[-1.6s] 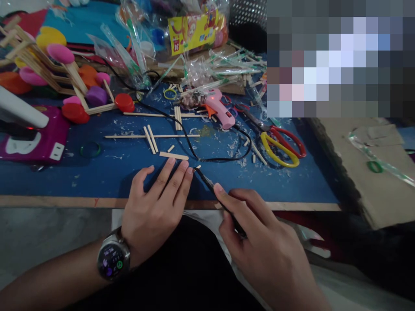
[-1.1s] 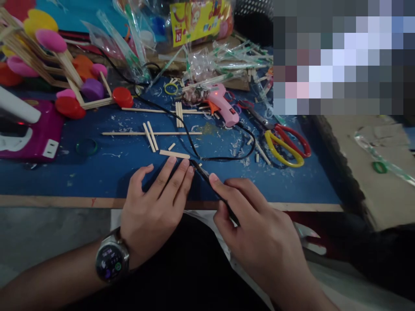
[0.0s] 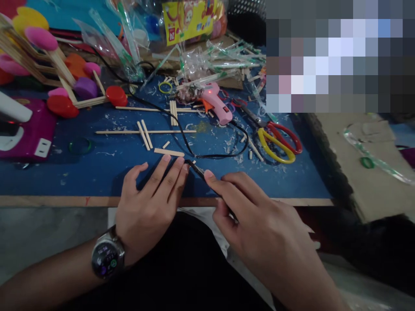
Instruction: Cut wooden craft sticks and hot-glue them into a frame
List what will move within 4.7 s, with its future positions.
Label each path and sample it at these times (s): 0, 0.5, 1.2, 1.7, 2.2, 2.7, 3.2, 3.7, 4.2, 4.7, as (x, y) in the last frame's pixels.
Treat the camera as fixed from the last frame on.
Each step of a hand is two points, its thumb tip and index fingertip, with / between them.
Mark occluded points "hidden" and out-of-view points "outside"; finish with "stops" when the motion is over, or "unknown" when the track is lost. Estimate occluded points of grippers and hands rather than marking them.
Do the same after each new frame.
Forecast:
red and black utility knife: (209, 182) (215, 192) (204, 180) (205, 181) (211, 187) (216, 195) (215, 194) (215, 189) (238, 174) (250, 175)
left hand: (181, 189)/(191, 166) (181, 189)/(193, 166) (181, 188)/(191, 165) (180, 189)/(192, 166) (178, 189)/(192, 167) (178, 188)/(192, 166) (179, 188)/(191, 163) (178, 184)/(188, 163) (180, 189)/(187, 166) (178, 175)/(178, 172)
right hand: (220, 197)/(206, 174) (230, 206)/(213, 182) (216, 195)/(202, 174) (220, 198)/(204, 175) (225, 205)/(209, 184) (228, 211)/(213, 189) (228, 205)/(212, 186) (220, 198)/(203, 181) (238, 191)/(221, 178) (252, 181)/(245, 159)

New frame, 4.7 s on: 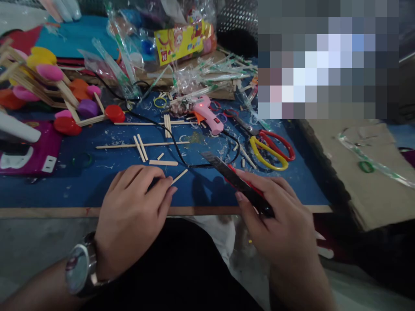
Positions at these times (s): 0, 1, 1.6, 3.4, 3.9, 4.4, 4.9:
red and black utility knife: (241, 185) (173, 159) stops
scissors with yellow and red handles: (261, 141) (261, 141) (261, 141) (201, 146) (196, 147) (207, 145) (205, 141)
short thin wooden stick: (178, 178) (192, 129) (180, 140) (150, 115) (156, 119) stops
left hand: (171, 187)/(172, 184) (177, 124)/(183, 127) (179, 142)/(172, 159) (145, 114)/(152, 137) (152, 121)/(158, 146) (154, 120)/(163, 146) (154, 122)/(161, 148)
right hand: (241, 191)/(233, 171) (195, 145)/(192, 139) (178, 117)/(199, 152) (211, 182)/(180, 132) (191, 164)/(170, 133) (216, 155)/(181, 139) (216, 151)/(178, 140)

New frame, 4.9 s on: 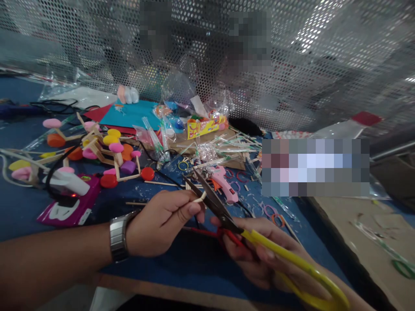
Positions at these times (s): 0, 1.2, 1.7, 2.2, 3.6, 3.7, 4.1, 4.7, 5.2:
scissors with yellow and red handles: (245, 235) (235, 229) (252, 237) (241, 215) (228, 221) stops
short thin wooden stick: (198, 200) (194, 197) (203, 205) (195, 196) (194, 189) (195, 190) (196, 195) stops
left hand: (199, 203)/(201, 226) (197, 198)/(203, 215) (204, 209)/(212, 222) (195, 194)/(202, 214) (199, 191)/(202, 199) (199, 192)/(204, 199) (199, 195)/(203, 211) (198, 196)/(201, 214) (199, 192)/(198, 194)
right hand: (259, 254)/(220, 227) (230, 238)/(217, 202) (254, 250)/(222, 217) (234, 224)/(228, 189) (223, 232)/(216, 197) stops

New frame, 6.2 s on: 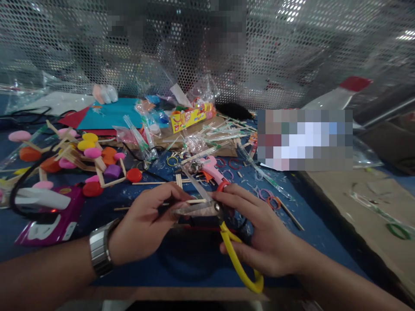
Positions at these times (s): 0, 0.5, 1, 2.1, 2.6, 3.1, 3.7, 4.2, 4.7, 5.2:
scissors with yellow and red handles: (222, 222) (223, 222) (223, 223) (225, 220) (224, 222) (230, 205) (228, 221) (228, 207) (268, 204) (271, 220)
short thin wooden stick: (193, 201) (193, 202) (194, 205) (192, 201) (192, 203) (191, 198) (191, 200) (188, 193) (199, 222) (186, 196)
left hand: (182, 201)/(187, 209) (187, 203)/(188, 210) (190, 203)/(187, 212) (183, 199)/(189, 205) (184, 198)/(190, 203) (182, 194)/(190, 207) (183, 198)/(188, 211) (180, 193)/(188, 204) (193, 222)/(190, 230) (186, 201)/(183, 210)
right hand: (217, 245)/(208, 198) (217, 245)/(209, 198) (219, 238)/(203, 196) (223, 229)/(209, 195) (225, 234)/(206, 201) (226, 210)/(215, 187) (223, 231)/(208, 196) (225, 211)/(212, 189) (263, 201)/(253, 189) (272, 216)/(268, 202)

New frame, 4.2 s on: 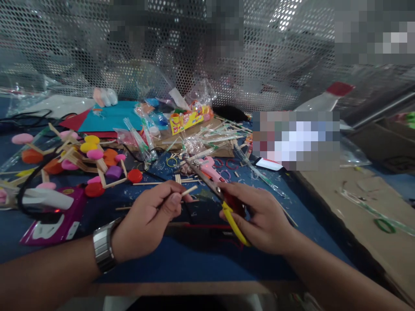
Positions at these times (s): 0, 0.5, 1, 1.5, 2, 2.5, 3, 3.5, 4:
scissors with yellow and red handles: (224, 203) (262, 200) (266, 217) (271, 237) stops
short thin wooden stick: (187, 192) (198, 218) (186, 194) (157, 169) (152, 169) (173, 182) (186, 193) (185, 201) (187, 204)
pair of short wooden sticks: hidden hidden hidden (155, 217) (155, 217) (186, 194) (191, 196) (189, 202) (190, 206)
left hand: (180, 192)/(188, 202) (192, 219)/(190, 226) (186, 198)/(183, 207) (158, 168)/(162, 154) (154, 168)/(154, 149) (174, 184)/(174, 165) (194, 202)/(190, 183) (203, 213)/(188, 215) (201, 213)/(187, 216)
right hand: (222, 208)/(210, 188) (258, 199)/(250, 188) (268, 213)/(264, 200) (179, 216)/(174, 204) (155, 225)/(152, 201) (188, 208)/(181, 171) (191, 212)/(183, 177) (190, 220)/(181, 183) (189, 222)/(180, 187)

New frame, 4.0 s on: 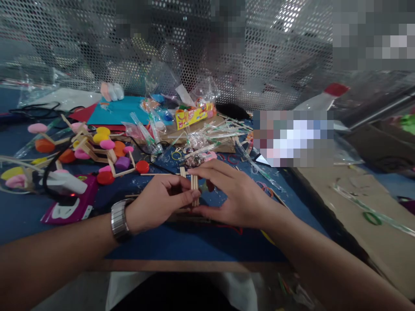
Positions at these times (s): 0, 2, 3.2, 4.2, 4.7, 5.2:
scissors with yellow and red handles: (265, 214) (276, 197) (225, 198) (227, 201) stops
left hand: (207, 196)/(193, 200) (200, 195)/(186, 197) (194, 190)/(191, 188) (199, 187)/(192, 193) (195, 189)/(192, 193) (196, 191)/(194, 195)
right hand: (194, 206)/(187, 174) (280, 206)/(275, 178) (215, 236)/(210, 172) (220, 217)/(208, 179) (221, 218)/(208, 179) (221, 217)/(206, 181)

